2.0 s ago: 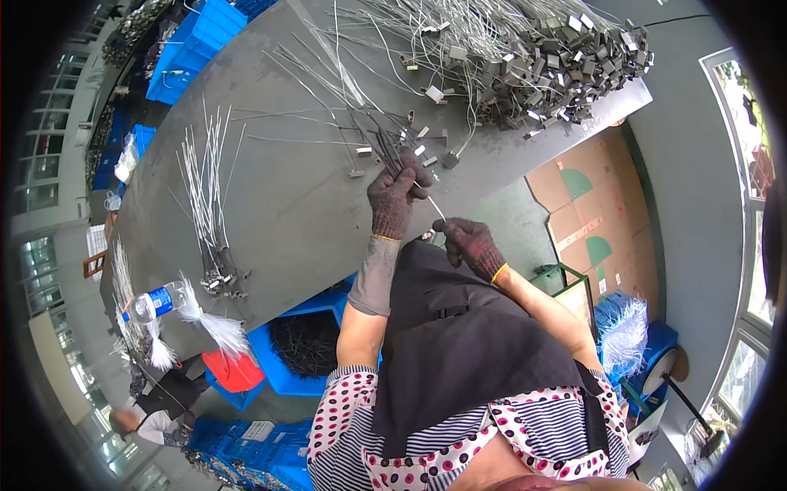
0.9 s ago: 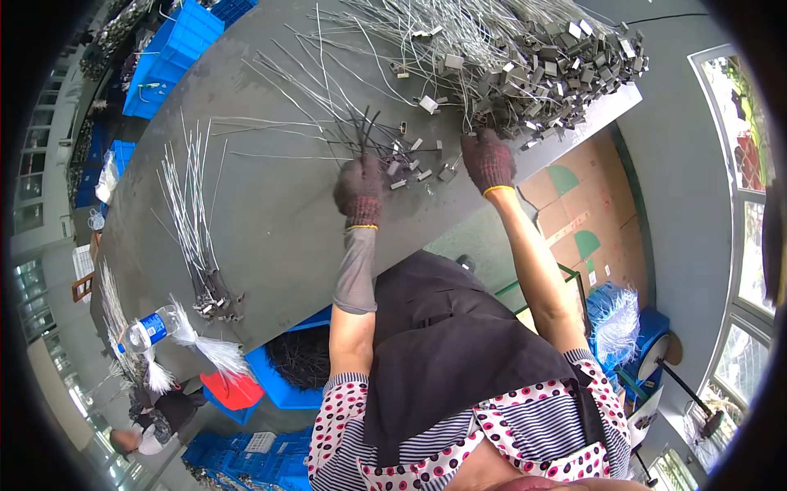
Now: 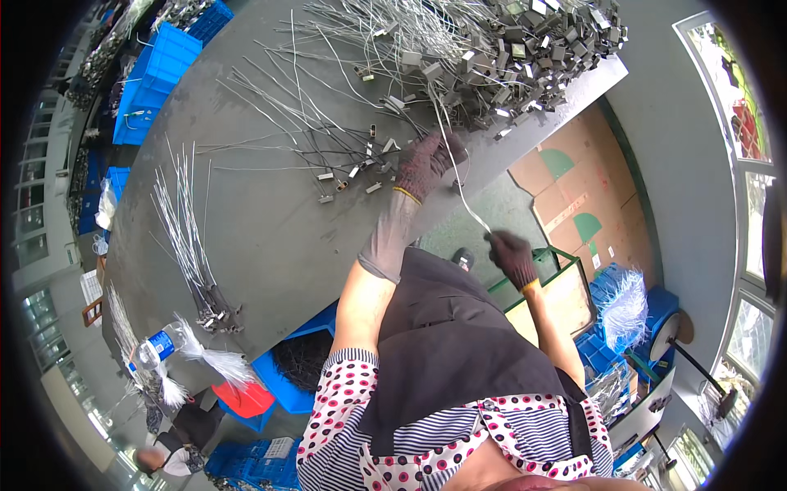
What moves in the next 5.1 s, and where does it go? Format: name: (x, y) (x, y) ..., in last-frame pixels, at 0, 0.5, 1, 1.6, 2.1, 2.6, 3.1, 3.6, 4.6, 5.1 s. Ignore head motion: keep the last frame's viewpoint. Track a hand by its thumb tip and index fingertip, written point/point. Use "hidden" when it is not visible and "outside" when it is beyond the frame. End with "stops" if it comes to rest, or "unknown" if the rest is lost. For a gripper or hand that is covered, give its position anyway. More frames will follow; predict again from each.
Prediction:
bunch of thin black sleeves: (418, 133) (408, 128) (412, 146) (352, 150) (388, 161) (311, 151) (397, 165) (338, 141) (252, 151) (344, 135)
white wire with metal block: (457, 178) (475, 220) (476, 235) (438, 226) (437, 213) (417, 203) (426, 190) (374, 171) hidden hidden
white wire with metal block: (449, 135) (449, 135) (449, 135) (449, 135) (449, 135) (449, 135) (449, 135) (449, 135) (458, 149) (461, 155)
left hand: (434, 134)/(446, 132) (420, 128)/(430, 125) (432, 162)/(440, 157) (371, 155)/(381, 152) (410, 174)/(419, 173) (325, 143)/(338, 140) (412, 171)/(426, 173) (364, 159)/(376, 160) (277, 156)/(281, 154) (445, 142)/(451, 141)
right hand: (494, 237)/(488, 239) (524, 306)/(522, 305) (530, 293)/(528, 294) (501, 273)/(496, 272) (463, 250)/(460, 249) (468, 247)/(461, 248) (450, 230)/(444, 228) (456, 247)/(449, 239) (443, 143)/(452, 123) (487, 206)/(480, 202)

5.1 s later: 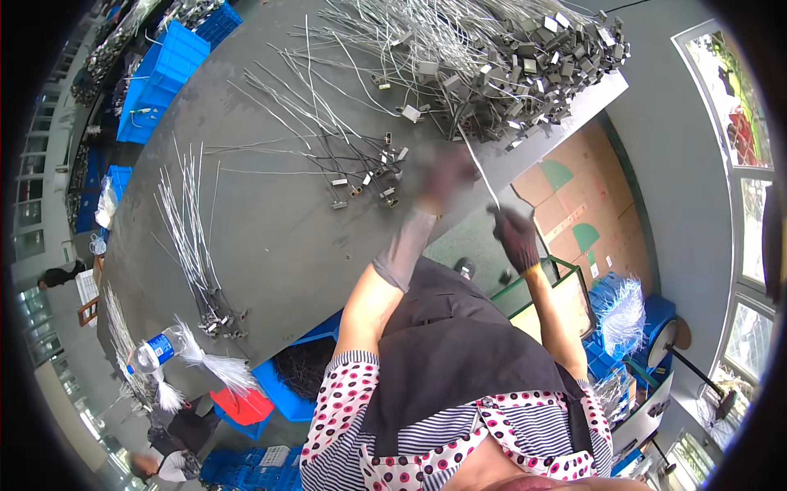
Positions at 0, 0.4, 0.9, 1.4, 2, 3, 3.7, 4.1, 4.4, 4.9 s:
bunch of thin black sleeves: (366, 140) (439, 139) (461, 162) (384, 175) (287, 199) (294, 199) (330, 179) (353, 167) (362, 176) (369, 155)
white wire with metal block: (477, 166) (500, 223) (495, 221) (445, 214) (360, 231) (298, 196) (275, 195) stops
left hand: (462, 153)/(467, 152) (451, 146)/(456, 138) (471, 180)/(478, 177) (386, 167)/(395, 159) (327, 201)/(332, 194) (329, 202)/(348, 195) (323, 198)/(319, 208) (354, 190)/(357, 206) (368, 201)/(366, 212) (371, 179)/(367, 191)
right hand: (499, 216)/(492, 212) (529, 297)/(522, 298) (516, 266)/(513, 261) (495, 256)/(490, 244) (425, 265)/(415, 260) (371, 181)/(352, 213) (370, 198)/(368, 188) (373, 217)/(369, 209) (377, 206)/(375, 188) (409, 209)/(407, 192)

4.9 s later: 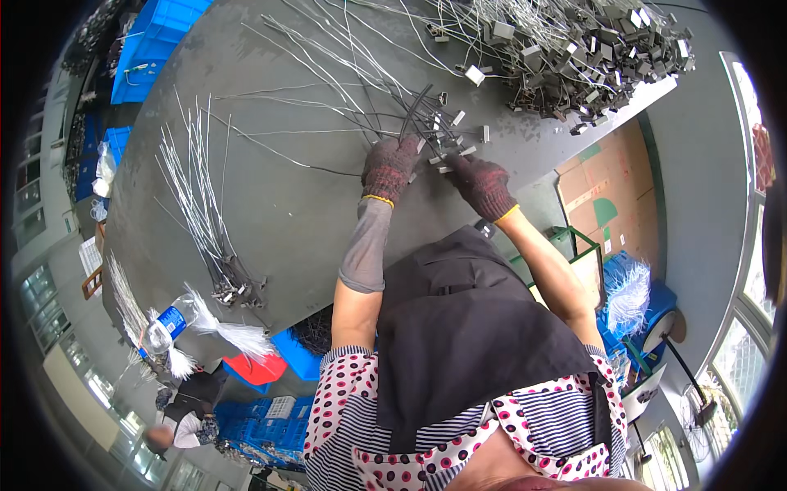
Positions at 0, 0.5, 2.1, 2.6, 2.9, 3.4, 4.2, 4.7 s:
bunch of thin black sleeves: (411, 114) (421, 122) (420, 83) (428, 106) (405, 89) (475, 81) (447, 71) (434, 82)
white wire with metal block: hidden hidden hidden hidden (563, 66) (500, 107) (521, 187) (515, 198)
bunch of black-sleeved wires with metal blocks: (379, 92) (379, 92) (379, 92) (365, 111) (356, 112) stops
left hand: (413, 142)/(406, 153) (423, 151)/(416, 160) (435, 105)/(446, 102) (423, 119)/(413, 124) (412, 118)/(414, 126) (493, 104)/(504, 103) (476, 96)/(488, 87) (467, 110)/(478, 98)
right hand: (452, 176)/(451, 158) (437, 162)/(437, 141) (505, 77)/(502, 71) (605, 58)/(585, 64) (548, 81)/(540, 76) (517, 150)/(503, 168) (540, 276)/(544, 278) (544, 276)/(546, 279)

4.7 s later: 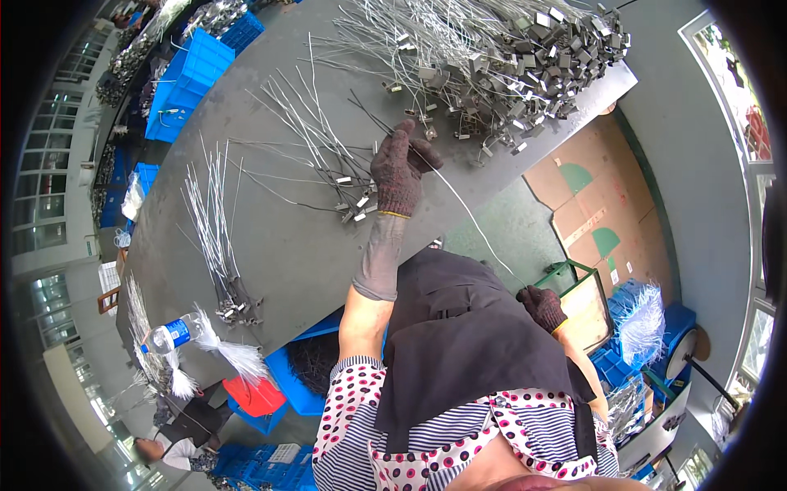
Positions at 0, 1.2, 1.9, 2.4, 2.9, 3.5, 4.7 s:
bunch of thin black sleeves: (374, 118) hidden (269, 103) (353, 135) hidden hidden hidden
white wire with metal block: (467, 211) (449, 199) (399, 148) (351, 108) stops
white wire with metal block: hidden hidden hidden hidden (436, 173) (475, 212) hidden
left hand: (401, 135)/(413, 126) (357, 135)/(362, 126) (291, 109)/(294, 109) (372, 152)/(380, 155) (409, 149)/(417, 146) (376, 132)/(382, 129) (352, 175)/(338, 167)
right hand: (521, 293)/(526, 298) (517, 261)/(515, 258) (475, 247)/(471, 235) (430, 132)/(437, 122) (495, 245)/(494, 241) (540, 300)/(536, 295) (392, 127)/(396, 125)

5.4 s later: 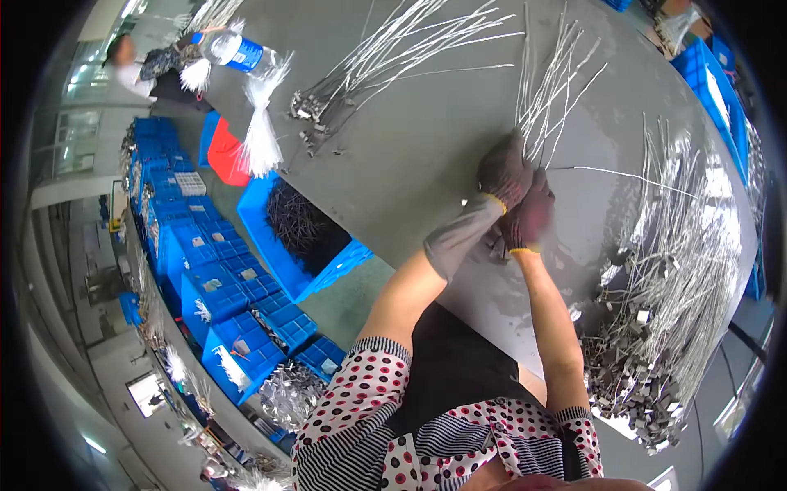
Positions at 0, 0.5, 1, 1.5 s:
bunch of black-sleeved wires with metal blocks: (531, 145) (485, 87) (447, 110) (447, 110)
left hand: (524, 158)/(517, 136) (397, 146)/(392, 133) (334, 236)/(328, 235) (346, 208)/(335, 217)
right hand: (504, 192)/(537, 171) (491, 96)/(488, 79) (334, 200)/(321, 194) (362, 212)/(349, 197)

